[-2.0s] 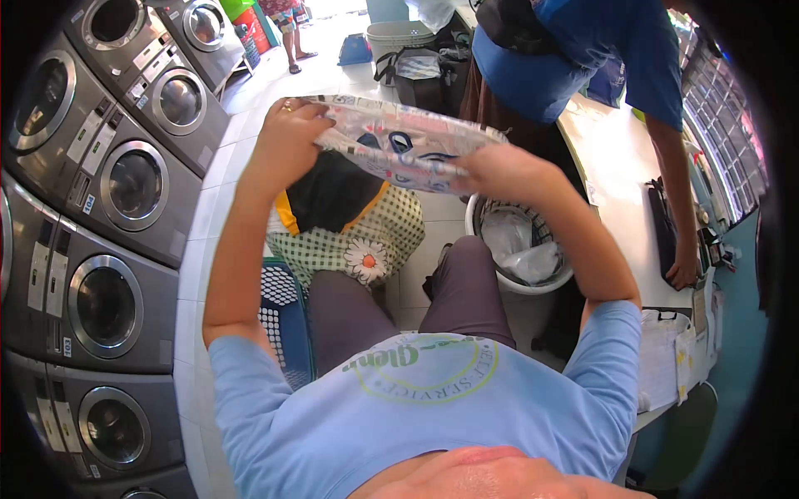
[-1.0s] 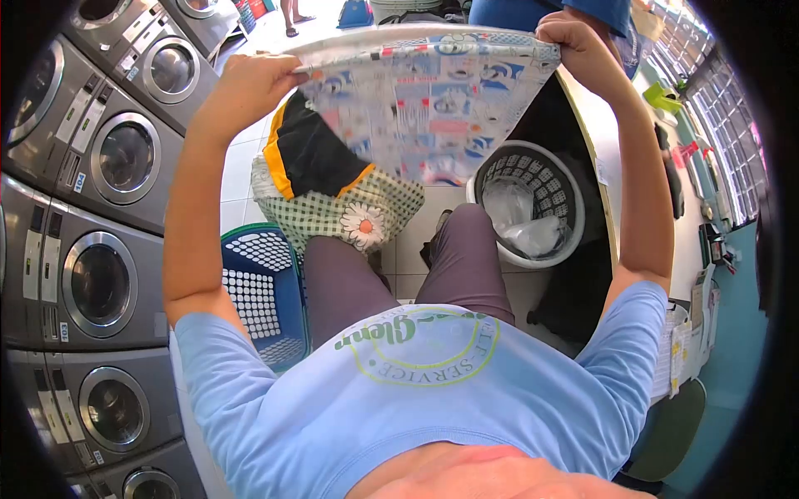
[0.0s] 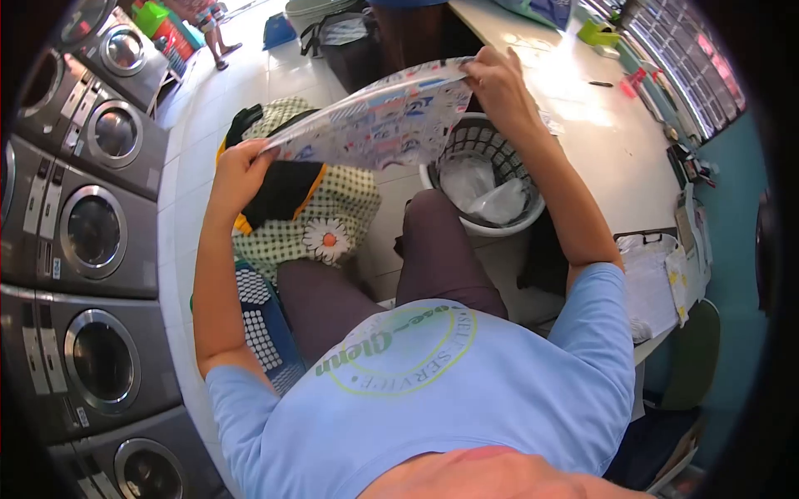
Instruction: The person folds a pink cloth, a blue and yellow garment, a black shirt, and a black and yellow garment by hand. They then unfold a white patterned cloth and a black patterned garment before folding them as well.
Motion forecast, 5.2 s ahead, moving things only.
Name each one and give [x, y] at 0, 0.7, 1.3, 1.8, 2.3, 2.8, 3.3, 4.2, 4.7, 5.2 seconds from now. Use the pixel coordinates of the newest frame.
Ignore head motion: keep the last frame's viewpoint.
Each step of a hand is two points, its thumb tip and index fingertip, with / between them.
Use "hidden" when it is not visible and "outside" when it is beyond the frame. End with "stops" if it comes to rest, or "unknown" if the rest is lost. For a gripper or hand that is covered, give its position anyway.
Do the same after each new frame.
white cartoon-patterned cloth: [381, 122] [369, 132] [384, 179] [393, 173] [425, 162] [435, 228] [433, 225] [564, 77] stops
black and yellow shorts: [277, 187] [277, 187] [277, 187] [277, 187] [277, 187] [277, 187] [277, 187] [277, 187] [253, 164] [322, 256]
left hand: [275, 156]/[277, 148] [247, 134]/[247, 131] [284, 131]/[288, 133] [372, 154]/[372, 146] [380, 199]/[375, 191] [405, 222]/[407, 214] [417, 213]/[399, 185] [284, 216]/[276, 203] [308, 187]/[302, 172] [354, 299]/[368, 259]
right hand: [470, 78]/[467, 74] [478, 68]/[471, 56] [457, 113]/[446, 109] [420, 181]/[426, 171] [471, 171]/[451, 138] [463, 229]/[453, 203] [441, 213]/[458, 204] [569, 96]/[573, 88] [425, 153]/[419, 121] [434, 260]/[392, 242]

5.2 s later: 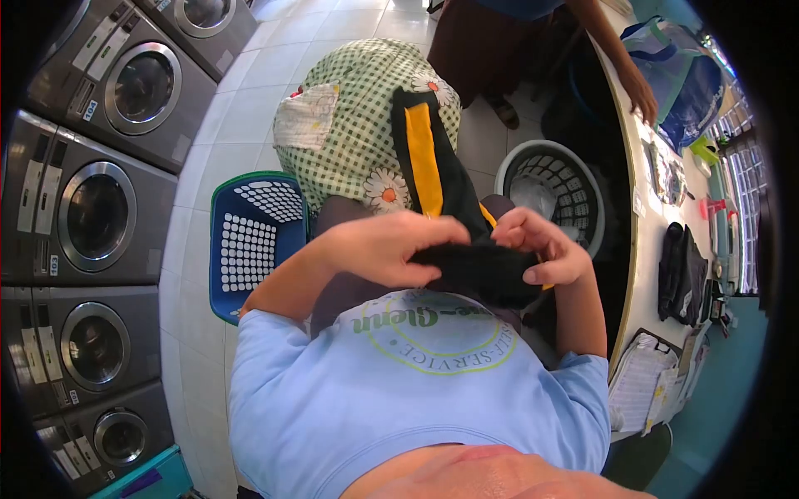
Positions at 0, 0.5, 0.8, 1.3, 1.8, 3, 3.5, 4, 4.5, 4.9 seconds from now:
black and yellow shorts: [459, 231] [530, 298] [522, 294] [522, 294] [522, 294] [500, 274] [490, 276] [483, 270] [498, 254] [510, 213]
small white cloth with yellow spots: [306, 116] [309, 113] [316, 99] [522, 210] [523, 191] [650, 159] hidden hidden hidden hidden
left hand: [431, 278]/[464, 246] [333, 133]/[316, 122] [302, 107]/[302, 106] [521, 192]/[521, 162] [517, 176]/[518, 159] [453, 240]/[452, 234] [451, 259]/[445, 241] [428, 254]/[428, 247] [478, 231]/[482, 214] [421, 129]/[432, 104]
right hand: [528, 281]/[501, 244] [563, 311]/[551, 300] [550, 286]/[552, 271] [529, 201]/[518, 181] [576, 205]/[575, 189] [712, 232]/[725, 223] [663, 331]/[677, 316] [515, 261]/[519, 257] [508, 228]/[513, 199] [565, 155]/[566, 132]

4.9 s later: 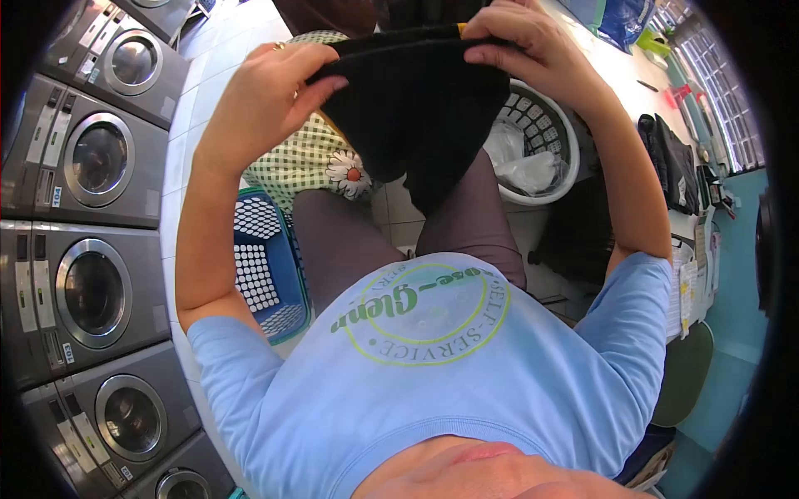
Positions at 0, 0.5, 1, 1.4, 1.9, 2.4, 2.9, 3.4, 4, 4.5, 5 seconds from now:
black and yellow shorts: [412, 106] [402, 93] [424, 112] [396, 78] [389, 87] [373, 81] [390, 112] [464, 173] [460, 124] [474, 138] [466, 182]
left hand: [332, 85]/[333, 59] [324, 56]/[313, 53] [414, 31]/[401, 8] outside [277, 33]/outside [234, 33]/[244, 8] [266, 7]/outside [403, 153]/[399, 160] [384, 82]/[397, 86] [436, 203]/[448, 189] [430, 219]/[427, 226]
right hand: [478, 56]/[470, 36] [499, 25]/[496, 11] outside/[410, 6] [439, 94]/[415, 108] [429, 106]/[415, 97] [470, 78]/[469, 62] [497, 155]/[480, 162] [441, 143]/[423, 151] [520, 72]/[493, 73] [531, 179]/[531, 187] [478, 181]/[488, 171]

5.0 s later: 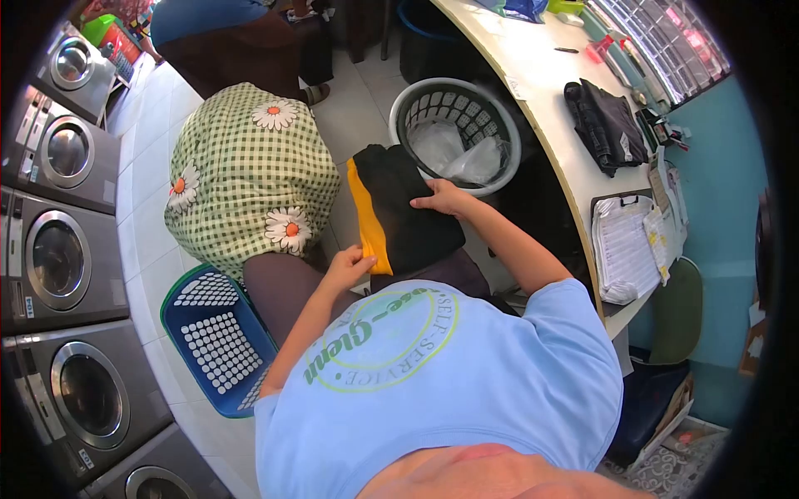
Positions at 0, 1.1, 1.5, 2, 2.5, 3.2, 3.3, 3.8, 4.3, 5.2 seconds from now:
black and yellow shorts: [399, 210] [416, 227] [413, 180] [415, 223] [418, 201] [410, 202] [410, 196] [506, 40] [516, 43] [524, 49]
green checked cloth with daisies: [252, 175] [252, 175] [252, 175] [252, 175] [252, 175] [252, 175] [252, 175] [252, 175] [238, 182] [241, 181]
left hand: [374, 257]/[374, 263] [437, 320]/[453, 293] [419, 293]/[440, 269] [405, 282]/[422, 261] [398, 177]/[398, 176] [378, 209]/[371, 203] [368, 227]/[367, 227] [355, 240]/[346, 236] [244, 224]/[230, 224] [195, 198]/[196, 200]
right hand: [412, 203]/[422, 188] [401, 149]/[405, 149] [430, 112]/[425, 99] [451, 202]/[417, 191] [458, 188]/[450, 178] [422, 196]/[426, 180] [422, 185]/[423, 166] [529, 41]/[540, 49] [550, 61]/[549, 66] [563, 66]/[561, 69]

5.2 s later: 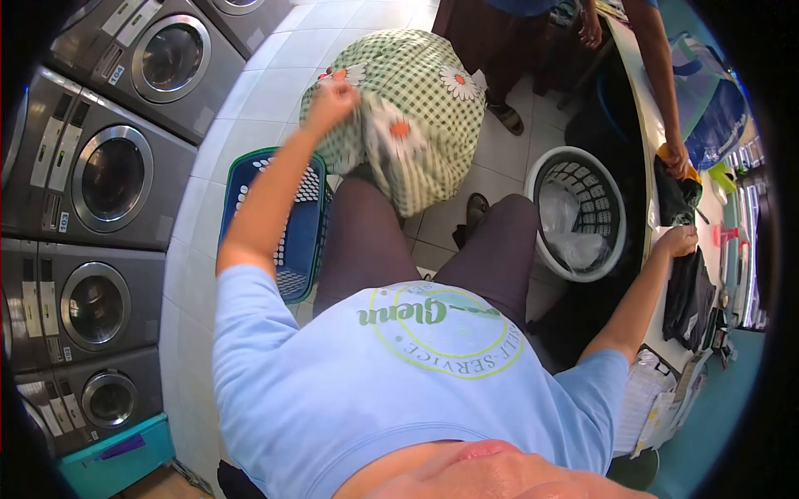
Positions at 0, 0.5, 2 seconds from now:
green checked cloth with daisies: [397, 112] [404, 66] [431, 51]
black patterned garment: hidden [358, 125] [380, 88]
left hand: [354, 95]/[352, 96] outside [321, 63]/[337, 58]
right hand: [694, 226]/[691, 228] [691, 219]/[691, 217] [689, 216]/[682, 212]

